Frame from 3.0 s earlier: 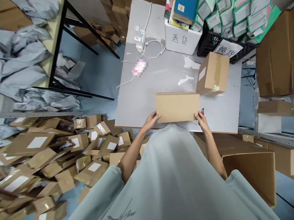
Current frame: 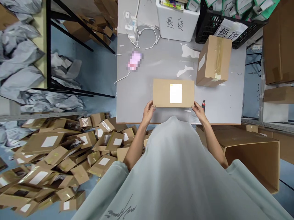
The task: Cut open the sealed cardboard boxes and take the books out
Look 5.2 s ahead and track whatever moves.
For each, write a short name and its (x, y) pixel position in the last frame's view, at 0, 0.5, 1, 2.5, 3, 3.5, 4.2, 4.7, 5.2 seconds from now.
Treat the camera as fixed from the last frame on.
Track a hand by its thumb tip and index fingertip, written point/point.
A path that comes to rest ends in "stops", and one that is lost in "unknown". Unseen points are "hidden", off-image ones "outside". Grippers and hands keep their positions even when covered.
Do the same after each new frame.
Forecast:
long taped cardboard box: (174, 94) (173, 92) (173, 101) (174, 103) (140, 105) (157, 102) (186, 102) stops
taller taped cardboard box: (214, 61) (214, 61) (214, 61) (214, 61) (214, 61) (214, 61) (214, 61) (214, 61) (224, 68)
left hand: (154, 104)/(155, 100) (146, 101)/(154, 100) (152, 103)/(151, 100) (157, 104)/(156, 102) unknown
right hand: (191, 105)/(191, 100) (191, 106)/(191, 100) (191, 104)/(192, 98) (195, 105)/(197, 103) (128, 119)/(141, 101) (145, 115)/(150, 101) (199, 107)/(198, 103) (212, 79)/(222, 81) (224, 79)/(230, 79)

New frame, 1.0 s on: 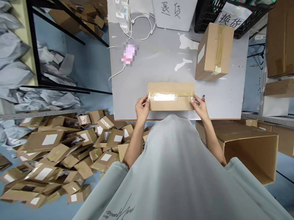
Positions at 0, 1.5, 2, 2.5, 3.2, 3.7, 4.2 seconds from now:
long taped cardboard box: (171, 97) (172, 98) (134, 102) (154, 98) (184, 98) stops
taller taped cardboard box: (215, 52) (215, 52) (215, 52) (215, 52) (215, 52) (215, 52) (225, 61)
right hand: (190, 100)/(191, 94) (194, 100)/(197, 98) (124, 116)/(136, 97) (142, 111)/(147, 97) (198, 103)/(198, 99) (212, 73)/(222, 74) (225, 72)/(231, 73)

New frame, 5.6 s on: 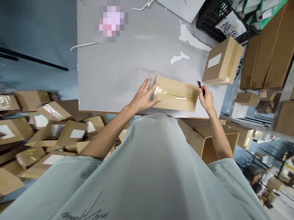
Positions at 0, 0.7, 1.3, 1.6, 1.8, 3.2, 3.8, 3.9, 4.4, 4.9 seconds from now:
long taped cardboard box: (175, 95) (172, 94) (173, 94) (173, 94) (174, 94) (179, 96) (165, 93) (166, 93) (172, 95) (172, 95)
red and black utility knife: (192, 99) (163, 95) (164, 95) (172, 94) (173, 95) (220, 103) (192, 107) (193, 107) (196, 99) (165, 103)

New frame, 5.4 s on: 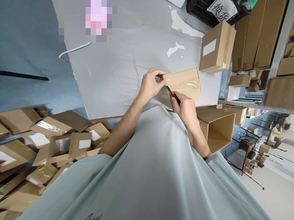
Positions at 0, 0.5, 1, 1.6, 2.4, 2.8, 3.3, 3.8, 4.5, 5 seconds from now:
long taped cardboard box: (181, 89) (180, 88) (180, 88) (182, 88) (184, 86) (184, 85) (181, 85) (182, 88) (167, 90) (163, 90)
red and black utility knife: (174, 95) (173, 96) (172, 95) (173, 107) (204, 90) (200, 86) (199, 85) (200, 97) (197, 93) (191, 94)
left hand: (167, 81)/(167, 75) (166, 81)/(167, 76) (167, 81)/(167, 76) (168, 80)/(167, 76) (198, 87)/(199, 83) (196, 86)/(196, 83) (195, 86)/(195, 82) (196, 87)/(196, 84) (157, 89)/(140, 73) (133, 90)/(130, 88)
right hand: (174, 98)/(170, 95) (174, 98)/(170, 95) (173, 100)/(172, 98) (177, 114)/(175, 110) (205, 91)/(200, 87) (201, 87)/(197, 83) (201, 88)/(198, 86) (202, 98)/(199, 98) (195, 88)/(192, 92) (189, 90)/(188, 95)

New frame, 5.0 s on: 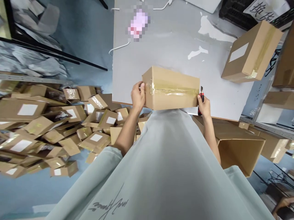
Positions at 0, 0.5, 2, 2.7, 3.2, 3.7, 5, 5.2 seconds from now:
long taped cardboard box: (171, 89) (183, 91) (181, 91) (182, 91) (183, 93) (182, 93) (178, 90) (188, 92)
red and black utility knife: (201, 100) (212, 99) (175, 93) (188, 94) (206, 101) (219, 103) (207, 98) (212, 99)
left hand: (143, 83)/(144, 82) (156, 85)/(159, 81) (164, 96)/(164, 83) (164, 96)/(163, 83) (173, 87)/(166, 81) (172, 86)/(166, 82) (154, 80)/(152, 78) (171, 88)/(169, 81)
right hand: (198, 94)/(198, 100) (208, 98)/(207, 101) (170, 92)/(170, 92) (180, 92)/(179, 94) (200, 98)/(195, 99) (215, 102)/(209, 102) (202, 95)/(204, 105) (208, 96)/(208, 102)

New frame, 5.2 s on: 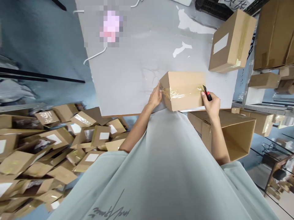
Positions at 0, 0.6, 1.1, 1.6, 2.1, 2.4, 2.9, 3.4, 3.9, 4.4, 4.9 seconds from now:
long taped cardboard box: (182, 90) (181, 91) (183, 91) (181, 90) (181, 90) (180, 89) (180, 91) (179, 90) (177, 88) stops
red and black utility knife: (207, 94) (204, 94) (205, 94) (172, 101) (167, 96) (166, 100) (185, 110) (209, 104) (203, 89) (201, 87) hidden
left hand: (164, 89)/(160, 82) (166, 97)/(165, 71) (168, 95)/(165, 73) (167, 95)/(166, 73) (168, 95)/(166, 73) (167, 96)/(165, 72) (166, 95)/(162, 68) (202, 96)/(205, 86) (198, 90)/(198, 87) stops
right hand: (203, 92)/(203, 98) (200, 91)/(200, 91) (201, 92)/(203, 91) (169, 103)/(169, 100) (168, 101)/(169, 101) (168, 105)/(169, 106) (183, 112)/(182, 109) (208, 102)/(204, 101) (204, 90)/(198, 88) (201, 91)/(198, 92) unknown

